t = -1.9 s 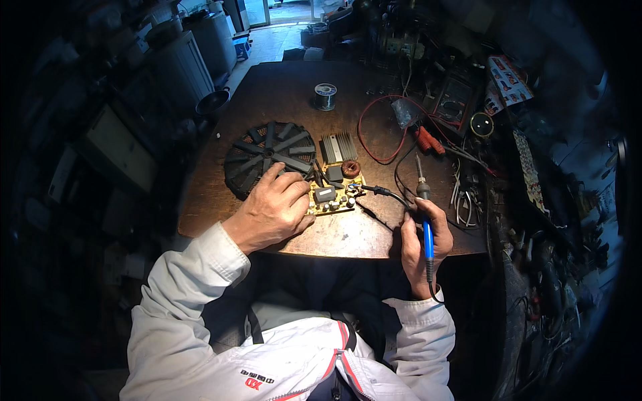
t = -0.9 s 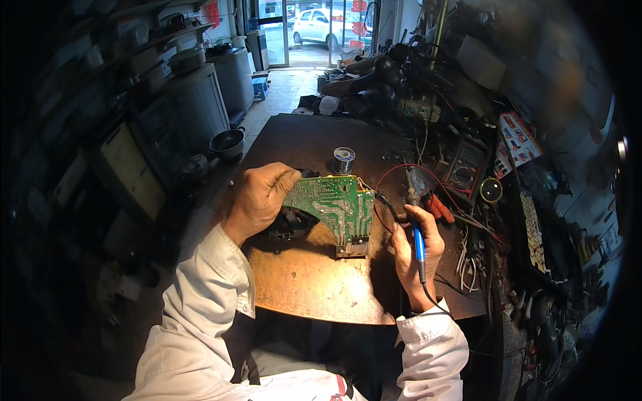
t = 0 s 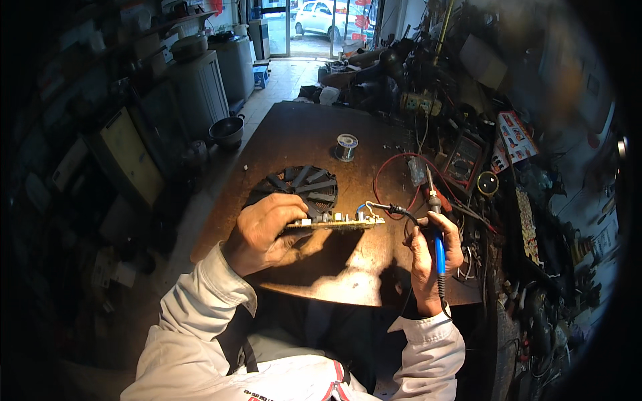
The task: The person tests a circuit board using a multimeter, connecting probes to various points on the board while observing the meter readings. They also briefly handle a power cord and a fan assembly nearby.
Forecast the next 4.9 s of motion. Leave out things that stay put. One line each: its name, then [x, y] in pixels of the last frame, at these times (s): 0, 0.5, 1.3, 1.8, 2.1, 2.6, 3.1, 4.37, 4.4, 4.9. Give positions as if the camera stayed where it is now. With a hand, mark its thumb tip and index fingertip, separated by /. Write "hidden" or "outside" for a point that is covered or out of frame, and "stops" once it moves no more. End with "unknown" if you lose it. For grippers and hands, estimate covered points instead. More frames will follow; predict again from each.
yellow and green circuit board with heatsink: [336, 223] [332, 265] [328, 255] stops
blue-handled soldering iron: [437, 233] [431, 268] [423, 277] [423, 276] [417, 278] [425, 277] stops
black power cord with plug: [406, 214] [397, 265] [389, 282] [390, 284] [373, 296] stops
left hand: [312, 232]/[302, 215] [309, 298]/[304, 273] [297, 288]/[301, 265] [300, 287]/[303, 266] [300, 287]/[303, 265] [300, 286]/[303, 265] [301, 286]/[303, 265] [302, 271]/[290, 260] [302, 271]/[290, 260] [273, 258]/[268, 269]
right hand: [416, 230]/[429, 214] [411, 272]/[422, 257] [402, 295]/[416, 272] [400, 298]/[416, 274] [392, 307]/[408, 276] [406, 296]/[417, 271] [408, 294]/[420, 270] [412, 293]/[422, 271] stops

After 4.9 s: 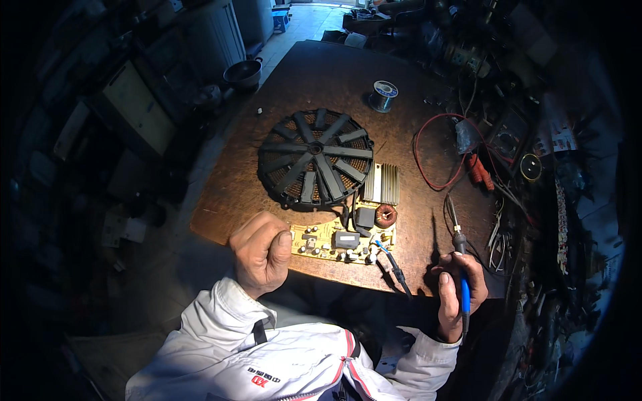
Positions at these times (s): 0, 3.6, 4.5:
black power cord with plug: [402, 281] [402, 281] [444, 292]
left hand: [290, 231]/[282, 242] [265, 202]/[265, 226] [360, 333]/[362, 308]

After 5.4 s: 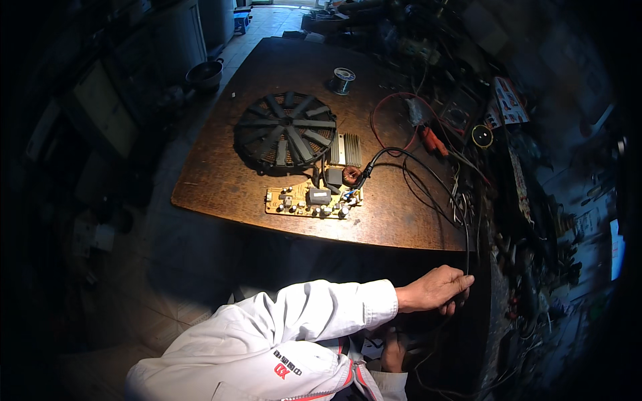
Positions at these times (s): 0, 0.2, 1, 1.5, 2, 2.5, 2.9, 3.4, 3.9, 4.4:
black power cord with plug: [465, 241] [446, 204] [466, 266] [411, 355] [468, 320] [423, 283] [405, 290] [400, 295] [345, 300] [352, 299]
left hand: [471, 281]/[459, 299] [429, 335]/[432, 320] [452, 275]/[441, 300] [410, 265]/[408, 288] [377, 308]/[365, 305] [340, 191]/[361, 170] [338, 197]/[366, 175] [227, 158]/[229, 144] [256, 192]/[243, 171] [283, 215]/[277, 177]
right hand: [390, 329]/[386, 325] [432, 328]/[412, 337] [371, 334]/[372, 327] [401, 364]/[407, 351] [464, 325]/[454, 318] [404, 296]/[403, 285] [377, 304]/[378, 296] [379, 309]/[383, 296] [337, 309]/[345, 300] [336, 305]/[341, 299]

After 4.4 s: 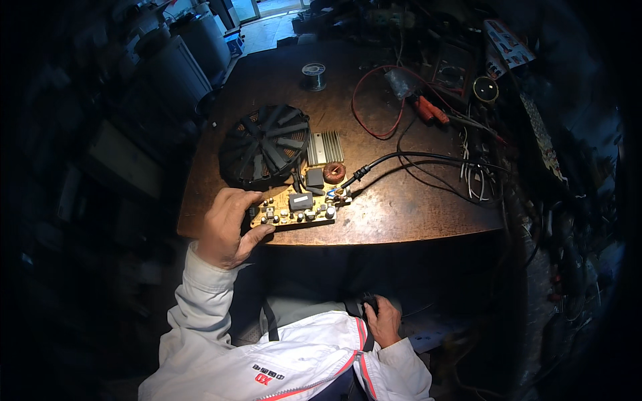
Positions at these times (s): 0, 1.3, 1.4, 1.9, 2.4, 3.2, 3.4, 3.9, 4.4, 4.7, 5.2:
yellow and green circuit board with heatsink: [308, 191] [282, 115] stops
black power cord with plug: [369, 301] [379, 294] stops
left hand: [274, 228]/[257, 194] [234, 109]/[230, 122] [233, 109]/[229, 123] [231, 111]/[229, 123] [230, 112]/[228, 120] stops

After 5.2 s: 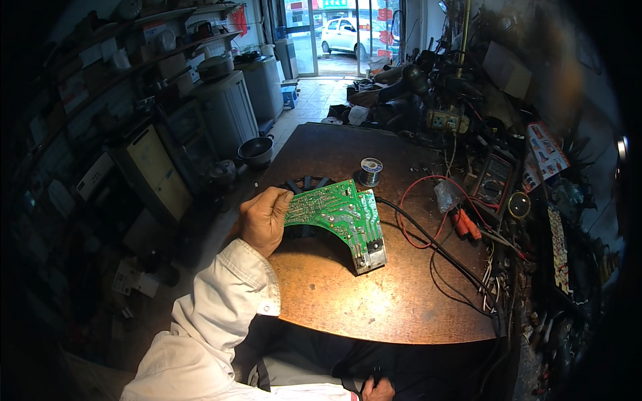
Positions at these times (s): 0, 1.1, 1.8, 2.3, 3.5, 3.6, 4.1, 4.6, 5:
yellow and green circuit board with heatsink: [339, 214] [339, 213] [339, 213] [338, 212] [341, 297] [345, 306] [355, 283] [360, 276] [360, 276]
black power cord with plug: [377, 374] [376, 375] [377, 374] [378, 377] [426, 389] [437, 389] [468, 394] [449, 390] [365, 310]
round black fan-like induction coil: [306, 185] [306, 185] [306, 185] [306, 185] [306, 185] [306, 185] [306, 185] [332, 214] [331, 218]
left hand: [291, 192]/[285, 194] [289, 191]/[284, 195] [289, 191]/[284, 193] [290, 190]/[285, 195] [307, 314]/[294, 297] [305, 331]/[296, 320] [319, 307]/[315, 295] [334, 206]/[315, 177] [336, 208]/[314, 178]
right hand: [371, 378]/[377, 383] [370, 379]/[375, 385] [370, 379]/[376, 385] [373, 382]/[379, 379] [417, 393]/[421, 387] [428, 394]/[432, 385] [459, 399]/[465, 385] [433, 398]/[446, 382] [357, 320]/[370, 302]

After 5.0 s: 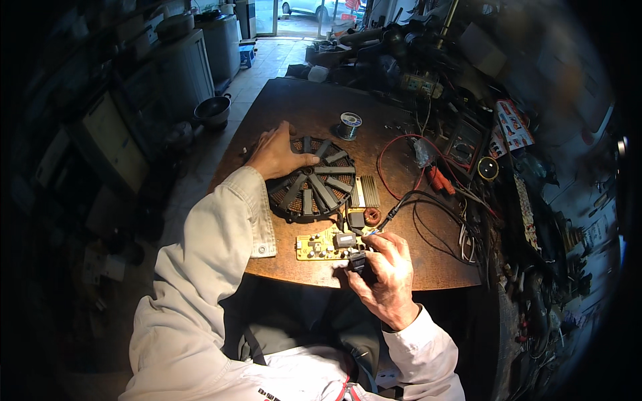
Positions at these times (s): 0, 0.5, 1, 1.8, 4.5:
black power cord with plug: [358, 262] [352, 259] [382, 268] [576, 334] hidden
round black fan-like induction coil: [308, 172] [296, 177] [300, 177] stops
left hand: [315, 161]/[289, 132] [293, 149]/[276, 136] [282, 135]/[274, 120] [317, 257]/[307, 258] [261, 229]/[257, 248]
right hand: [351, 273]/[364, 253] [348, 263]/[363, 248] [364, 273]/[378, 258] [570, 345]/[575, 339] unknown

